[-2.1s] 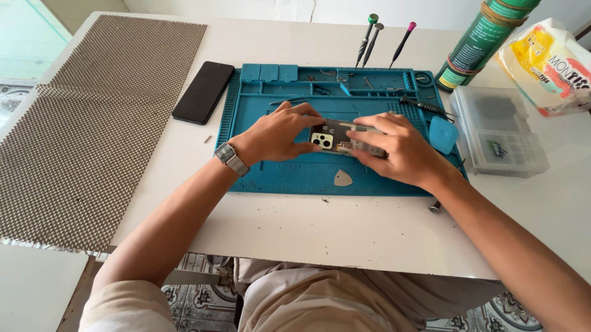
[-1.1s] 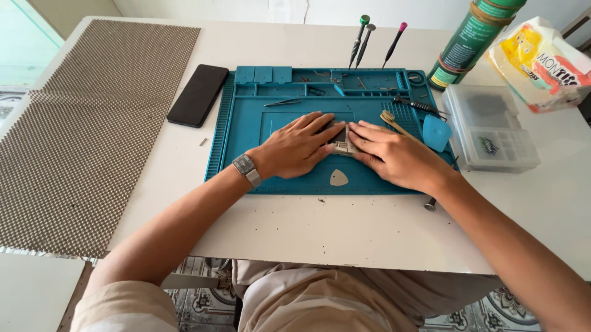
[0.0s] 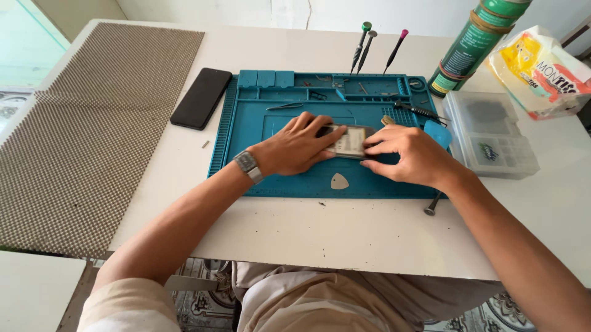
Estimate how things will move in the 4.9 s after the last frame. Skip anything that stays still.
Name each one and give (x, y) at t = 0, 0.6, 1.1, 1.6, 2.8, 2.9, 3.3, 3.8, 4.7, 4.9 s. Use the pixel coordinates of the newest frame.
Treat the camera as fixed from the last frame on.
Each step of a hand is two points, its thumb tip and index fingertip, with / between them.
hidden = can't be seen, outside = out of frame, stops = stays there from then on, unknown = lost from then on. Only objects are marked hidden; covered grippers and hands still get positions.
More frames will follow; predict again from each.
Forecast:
smartphone in clear case: (344, 141) (331, 140) (339, 137) (330, 137) (240, 76) (238, 81) (231, 79) (223, 89) stops
wooden toothbrush: (389, 121) (389, 121) (389, 121) (389, 121) (389, 121) (389, 121) (397, 135) (351, 112) (387, 119) (399, 147)
left hand: (332, 156)/(343, 130) (322, 149)/(327, 127) (329, 145)/(336, 117) (327, 147)/(332, 119) (254, 86)/(228, 71) (252, 89)/(224, 74) (248, 85)/(221, 96) (286, 111)/(269, 99) (279, 103)/(274, 98) (281, 102)/(275, 98)
right hand: (367, 167)/(364, 152) (358, 165)/(353, 154) (351, 154)/(350, 132) (344, 184)/(347, 172) (381, 131)/(390, 119) (395, 123)/(406, 115) (398, 134)/(405, 130) (374, 115)/(355, 101) (409, 121)/(391, 107) (422, 150)/(406, 136)

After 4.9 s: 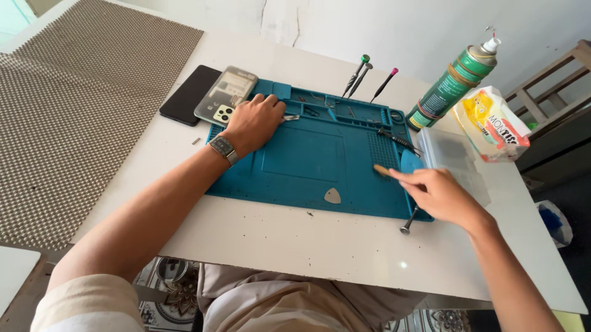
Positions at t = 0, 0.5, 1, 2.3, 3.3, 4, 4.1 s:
wooden toothbrush: (403, 180) (420, 162) (431, 210) (392, 150) (393, 181) (287, 119) (275, 118)
metal tweezers: (286, 118) (289, 115) (291, 118) (342, 160) (349, 188) (236, 75) (235, 81)
left hand: (282, 119)/(276, 114) (286, 117)/(279, 114) (285, 118)/(279, 114) (331, 202)/(333, 173) (338, 207)/(337, 189) (249, 118)/(222, 76) (245, 119)/(219, 79)
right hand: (405, 185)/(392, 170) (419, 171)/(406, 158) (435, 216)/(418, 201) (384, 155)/(370, 140) (388, 196)/(369, 175) (293, 123)/(275, 111) (282, 121)/(261, 106)

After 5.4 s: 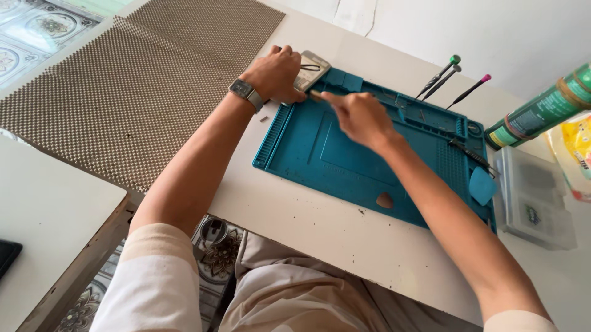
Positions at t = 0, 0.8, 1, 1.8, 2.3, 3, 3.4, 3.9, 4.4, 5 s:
wooden toothbrush: (329, 101) (308, 153) (326, 134) (325, 154) (325, 159) (351, 128) (349, 147) (330, 154) (302, 155) (352, 155)
left hand: (301, 99)/(292, 63) (299, 97)/(289, 68) (303, 103)/(294, 65) (304, 101)/(292, 71) (304, 99)/(290, 74) (305, 100)/(291, 80) (306, 101)/(292, 79) (304, 99)/(291, 79) (305, 100)/(290, 79) (313, 103)/(294, 79)
right hand: (329, 109)/(318, 97) (316, 145)/(293, 133) (325, 138)/(313, 129) (328, 160)/(309, 146) (331, 162)/(314, 154) (352, 138)/(341, 127) (356, 152)/(343, 143) (334, 159)/(323, 151) (304, 161)/(291, 155) (356, 169)/(339, 154)

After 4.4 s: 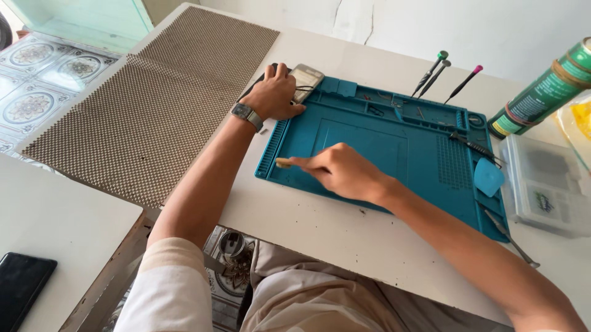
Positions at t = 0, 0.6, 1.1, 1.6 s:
wooden toothbrush: (300, 164) (350, 159) (378, 177) (461, 237)
left hand: (302, 111)/(286, 93) (310, 113)/(290, 92) (314, 122)/(289, 95) (315, 122)/(290, 86)
right hand: (303, 169)/(290, 165) (355, 172)/(337, 159) (384, 191)/(365, 174) (490, 263)/(457, 226)

